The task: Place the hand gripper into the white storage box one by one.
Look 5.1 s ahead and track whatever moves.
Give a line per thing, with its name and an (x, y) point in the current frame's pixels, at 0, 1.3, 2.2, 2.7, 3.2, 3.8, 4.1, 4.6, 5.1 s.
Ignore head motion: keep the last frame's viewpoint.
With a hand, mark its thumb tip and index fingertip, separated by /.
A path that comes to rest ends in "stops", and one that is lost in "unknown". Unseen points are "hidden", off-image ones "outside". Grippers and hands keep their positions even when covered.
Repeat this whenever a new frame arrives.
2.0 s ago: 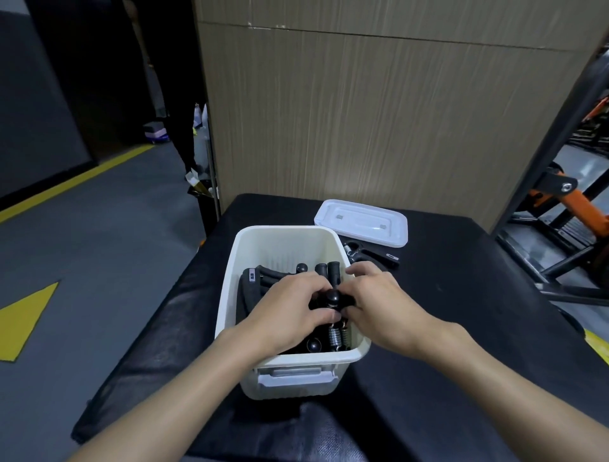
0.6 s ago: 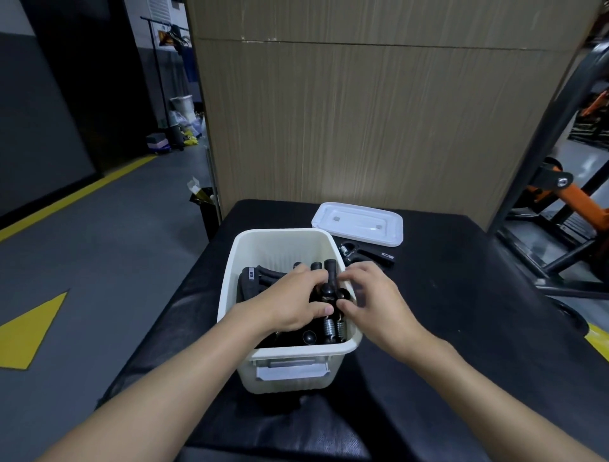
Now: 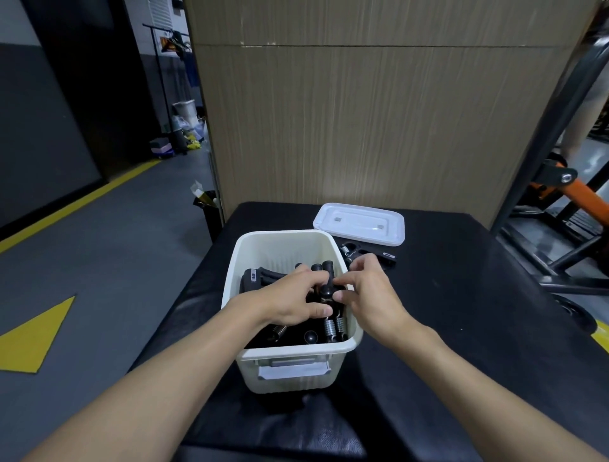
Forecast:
white storage box: (290, 310) (299, 311) (307, 308) (313, 310) stops
black hand gripper: (327, 297) (323, 266) stops
black hand gripper: (367, 254) (367, 254) (367, 254) (367, 254) (367, 254) (388, 223) (398, 207) (265, 258) (267, 281)
left hand: (333, 310)/(324, 300) (241, 270)/(251, 237) (222, 263)/(216, 281) (228, 274)/(240, 252) (229, 280)/(255, 262) (230, 282)/(257, 268) (233, 284)/(253, 266) (246, 238)/(246, 229) (257, 282)/(250, 255)
right hand: (337, 292)/(334, 283) (364, 314)/(358, 323) (381, 269)/(369, 278) (378, 258)/(377, 260) (386, 276)/(386, 277) (393, 262)/(396, 252) (422, 213)/(412, 219) (288, 263)/(280, 279) (266, 314)/(283, 318)

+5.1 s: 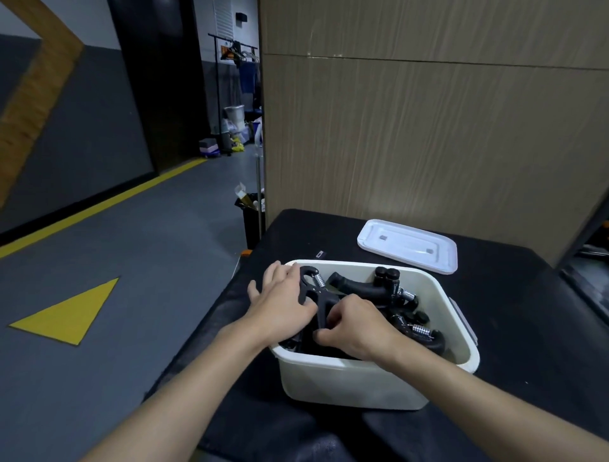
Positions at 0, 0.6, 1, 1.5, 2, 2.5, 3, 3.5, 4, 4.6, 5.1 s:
black hand gripper: (317, 297) (316, 305) (313, 306) (306, 319) stops
black hand gripper: (322, 255) (322, 255) (322, 255) (322, 255) (322, 255) (322, 255) (341, 258) (367, 211) (312, 282) (309, 267) (336, 273)
left hand: (307, 297)/(301, 267) (309, 313)/(310, 276) (293, 296)/(297, 263) (285, 293)/(302, 264) (280, 297)/(310, 267) (282, 298)/(311, 268) (282, 301)/(309, 271) (296, 270)/(293, 252) (303, 264)/(296, 246) (296, 246)/(303, 243) (298, 243)/(291, 227)
right hand: (316, 333)/(334, 341) (314, 328)/(338, 333) (319, 325)/(335, 332) (452, 285)/(447, 278) (408, 286)/(407, 267) (351, 269)/(337, 251) (356, 265)/(357, 265) (383, 189)/(384, 187) (335, 249)/(330, 242) (325, 251)/(326, 259) (349, 226)/(366, 235)

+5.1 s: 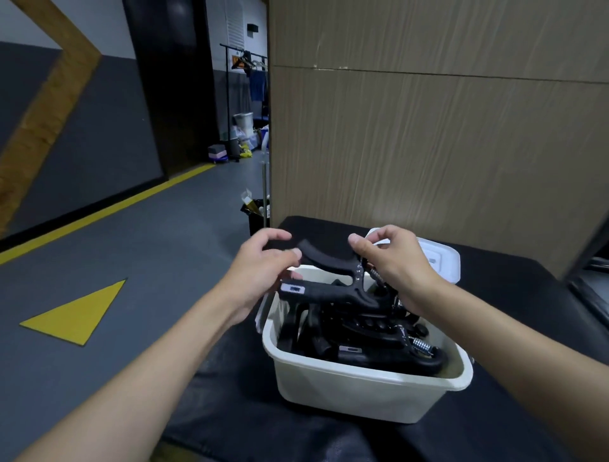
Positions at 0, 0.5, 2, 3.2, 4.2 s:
black hand gripper: (335, 281) (315, 252) (314, 314) (353, 302) (353, 302)
left hand: (298, 251)/(292, 235) (312, 236)/(313, 225) (351, 304)/(358, 275) (344, 276)/(342, 282) (351, 283)/(345, 276)
right hand: (348, 236)/(365, 244) (336, 229)/(332, 241) (410, 310)/(402, 296) (386, 268)/(388, 280) (387, 278)/(382, 284)

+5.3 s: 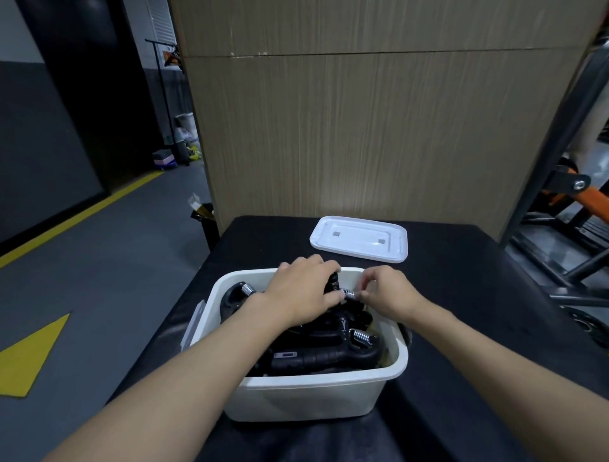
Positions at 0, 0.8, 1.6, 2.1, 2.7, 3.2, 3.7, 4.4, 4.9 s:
black hand gripper: (331, 294) (331, 293) (332, 304) (332, 294) (324, 291) (332, 296) (334, 294) (295, 289) (295, 289)
left hand: (342, 289)/(338, 268) (329, 298)/(332, 266) (314, 298)/(329, 253) (315, 289)/(335, 268) (302, 270)/(327, 271) (338, 282)/(326, 278) (334, 282)/(329, 269) (246, 287)/(251, 269) (215, 311)/(228, 268)
right hand: (356, 291)/(358, 296) (348, 311)/(327, 311) (345, 312)/(343, 318) (354, 292)/(352, 300) (345, 289)/(349, 296) (341, 290)/(358, 300) (342, 289)/(350, 299) (350, 300)/(320, 263) (394, 332)/(377, 316)

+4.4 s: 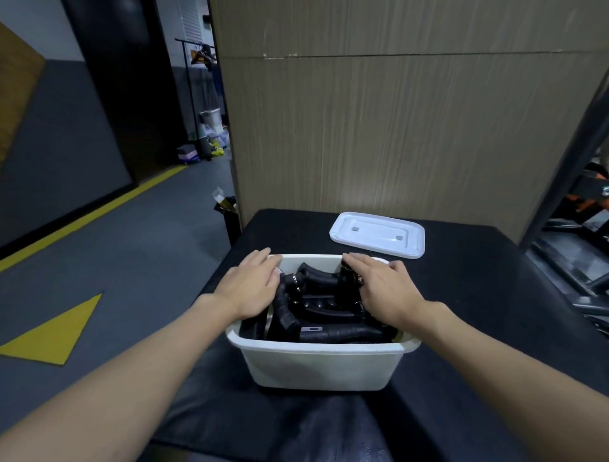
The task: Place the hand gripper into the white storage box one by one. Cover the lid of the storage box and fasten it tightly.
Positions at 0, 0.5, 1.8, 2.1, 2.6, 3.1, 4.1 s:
white storage box: (322, 322) (319, 322) (337, 309) stops
white box lid with grey handle: (378, 234) (378, 234) (378, 234) (378, 234) (395, 245) (428, 207) (343, 289)
left hand: (275, 268)/(279, 254) (247, 288)/(258, 251) (305, 253)/(301, 265) (308, 257)/(301, 248) (306, 260)/(293, 245) (299, 260)/(291, 250) (291, 270)/(287, 255)
right hand: (370, 284)/(342, 250) (410, 315)/(394, 301) (380, 250)/(380, 253) (400, 269)/(398, 260) (404, 268)/(402, 273) (460, 206)/(471, 214) (404, 294)/(405, 297)

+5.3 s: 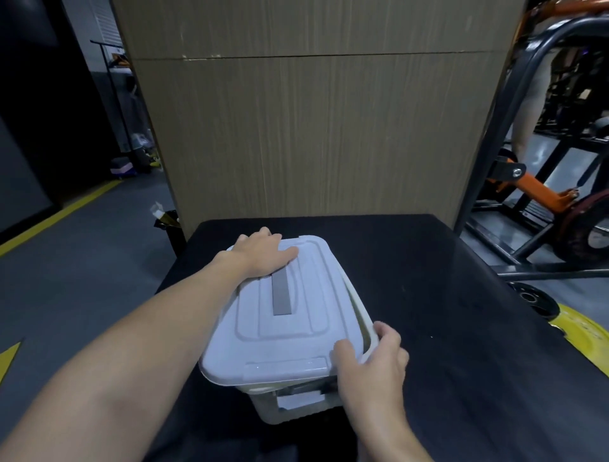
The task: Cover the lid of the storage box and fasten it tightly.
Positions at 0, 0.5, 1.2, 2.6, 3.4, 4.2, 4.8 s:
white storage box: (300, 362) (294, 363) (275, 378) (258, 404) stops
white box lid with grey handle: (284, 310) (291, 306) (275, 319) (262, 332) (271, 330) (271, 333) (272, 320)
left hand: (292, 249)/(274, 258) (290, 244)/(275, 253) (233, 261)/(221, 261) (214, 322)/(235, 315) (149, 345)/(145, 314) (170, 365)/(188, 340) (181, 324)/(183, 327)
right hand: (344, 338)/(368, 319) (352, 324)/(359, 311) (356, 309)/(338, 295) (349, 316)/(364, 331) (162, 360)/(170, 329) (137, 403)/(172, 337) (310, 298)/(317, 295)

